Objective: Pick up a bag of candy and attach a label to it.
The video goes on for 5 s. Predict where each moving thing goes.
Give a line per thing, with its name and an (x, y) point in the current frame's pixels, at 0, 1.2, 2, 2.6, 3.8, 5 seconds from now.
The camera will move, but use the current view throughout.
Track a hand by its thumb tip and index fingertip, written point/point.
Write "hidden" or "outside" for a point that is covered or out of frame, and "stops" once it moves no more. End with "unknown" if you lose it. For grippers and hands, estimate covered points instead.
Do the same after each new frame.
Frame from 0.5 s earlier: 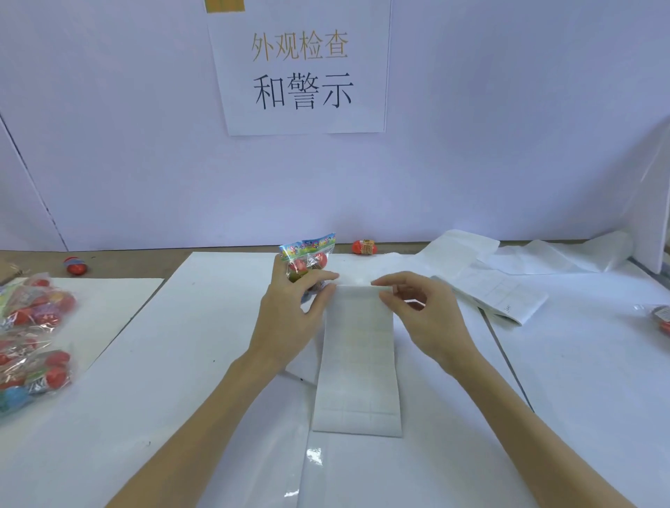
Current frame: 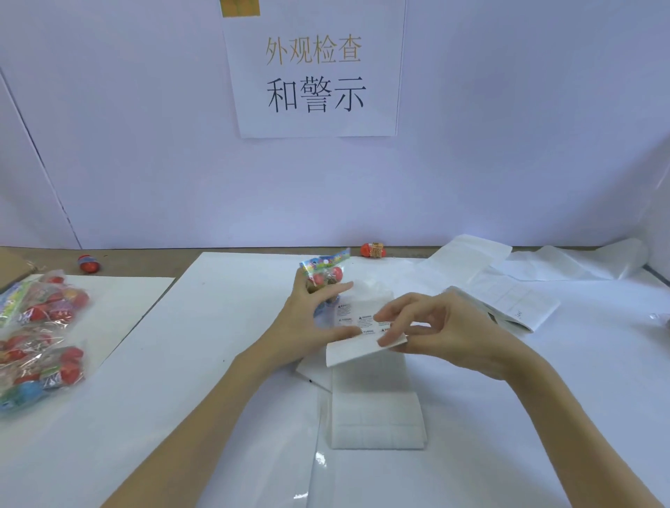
clear bag of red and blue candy eggs: (326, 278) (343, 279) (344, 282) (313, 271) (349, 290) (356, 293)
folded white label sheet strip: (374, 377) (369, 386) (361, 384) (346, 389) stops
small white printed label: hidden hidden hidden (385, 275) (378, 293) (379, 299)
left hand: (358, 329)/(354, 288) (351, 308)/(362, 318) (348, 297)/(367, 315) (332, 280)/(347, 282) (363, 303)/(360, 270) (367, 301)/(352, 251)
right hand: (389, 345)/(384, 339) (388, 320)/(382, 312) (385, 307)/(373, 294) (402, 282)/(392, 274) (393, 294)/(383, 288) (369, 298)/(383, 305)

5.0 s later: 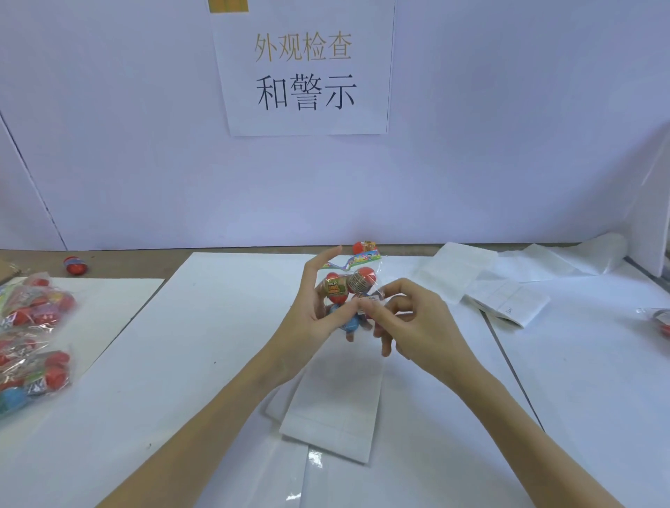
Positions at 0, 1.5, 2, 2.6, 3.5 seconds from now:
clear bag of red and blue candy eggs: (349, 292) (348, 312) (337, 296) (357, 291) (342, 299)
small white printed label: (372, 297) (367, 305) (351, 283) hidden hidden
left hand: (359, 299)/(344, 250) (324, 269)/(338, 273) (298, 257)/(317, 266) (333, 274)/(343, 267) (315, 271)/(326, 280)
right hand: (362, 297)/(376, 303) (384, 279)/(363, 294) (369, 310)/(377, 325) (390, 291)/(387, 271) (373, 290)/(364, 300)

